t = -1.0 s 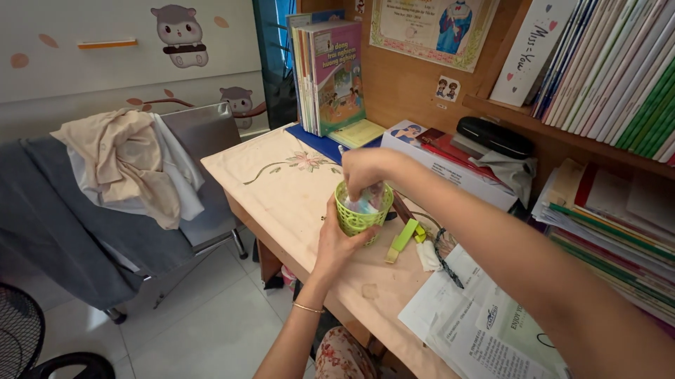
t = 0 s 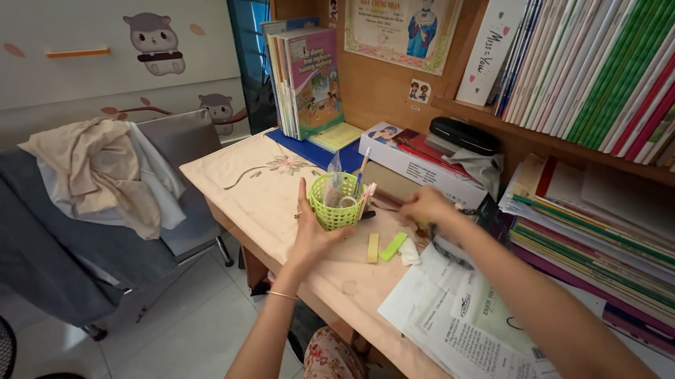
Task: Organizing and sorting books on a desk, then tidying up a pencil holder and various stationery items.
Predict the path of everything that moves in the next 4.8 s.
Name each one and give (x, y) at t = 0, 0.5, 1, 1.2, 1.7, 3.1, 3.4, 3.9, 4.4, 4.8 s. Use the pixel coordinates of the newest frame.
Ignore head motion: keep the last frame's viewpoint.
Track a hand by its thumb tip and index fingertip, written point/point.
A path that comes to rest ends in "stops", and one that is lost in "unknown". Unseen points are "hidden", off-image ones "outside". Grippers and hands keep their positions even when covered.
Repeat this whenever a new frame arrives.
green mesh pencil holder: (336, 206) (343, 218) (341, 216) (341, 216) (341, 216) (344, 216) (337, 202) (345, 202) (379, 213) (378, 213)
yellow highlighter and brown ruler bunch: (418, 223) (433, 137) (386, 143) (361, 155) (357, 162) (335, 194) (373, 179) stops
small clear plastic bag: (334, 181) (334, 181) (329, 177) (331, 177) (334, 180) (369, 170) stops
small black stationery item: (368, 215) (368, 215) (368, 215) (368, 215) (368, 215) (368, 215) (368, 215) (392, 187) (406, 158) (387, 181)
left hand: (352, 229)/(297, 178) (348, 202)/(319, 167) (331, 185)/(325, 177) (332, 187)/(327, 176) (332, 189)/(331, 179) (359, 239)/(324, 190) (337, 224)/(309, 188) (359, 227)/(315, 183) (384, 238)/(367, 194) (382, 237)/(362, 193)
right hand: (402, 214)/(410, 210) (445, 127)/(444, 122) (412, 117)/(400, 115) (369, 136)/(362, 132) (353, 141)/(361, 139) (326, 182)/(341, 186) (394, 138)/(388, 148) (400, 187)/(398, 180) (426, 143)/(413, 147) (395, 157)/(389, 164)

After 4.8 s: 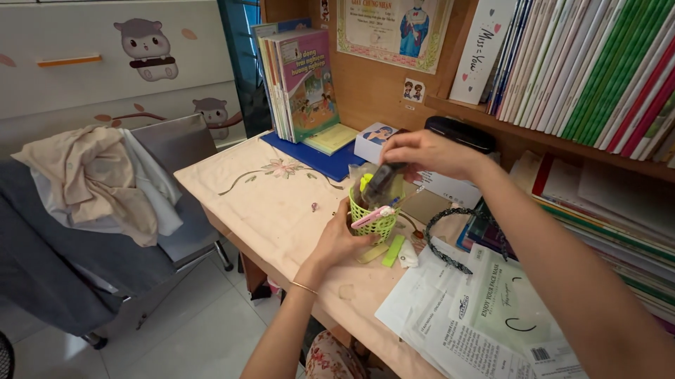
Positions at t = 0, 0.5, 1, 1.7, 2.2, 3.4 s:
small black stationery item: (381, 181) (394, 191) stops
yellow sticky note strip: (373, 253) (373, 253) (374, 266) hidden hidden (390, 193)
green sticky note strip: (393, 251) (393, 251) (391, 261) (376, 269) stops
small crumpled white item: (408, 255) (408, 255) (408, 267) (391, 173) hidden (408, 200)
left hand: (378, 238)/(356, 194) (377, 235)/(357, 199) (377, 270)/(379, 261) (355, 182)/(352, 166) (359, 187)/(356, 170) (568, 246)/(565, 149)
right hand: (388, 158)/(382, 164) (389, 170)/(375, 158) (423, 271)/(396, 254) (399, 171)/(401, 163) (371, 201)/(379, 192) (559, 202)/(597, 150)

